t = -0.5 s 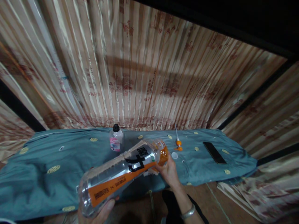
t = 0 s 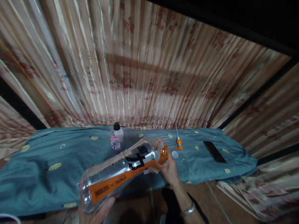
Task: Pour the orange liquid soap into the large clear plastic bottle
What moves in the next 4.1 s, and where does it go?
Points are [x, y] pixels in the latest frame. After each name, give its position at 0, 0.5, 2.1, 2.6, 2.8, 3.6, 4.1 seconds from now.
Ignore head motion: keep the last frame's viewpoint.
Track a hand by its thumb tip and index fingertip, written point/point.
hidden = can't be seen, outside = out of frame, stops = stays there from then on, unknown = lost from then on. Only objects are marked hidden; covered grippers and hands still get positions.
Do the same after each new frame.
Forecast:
left hand: [112, 188]/[100, 181] [113, 190]/[103, 184] [113, 188]/[96, 172] [116, 188]/[93, 168] stops

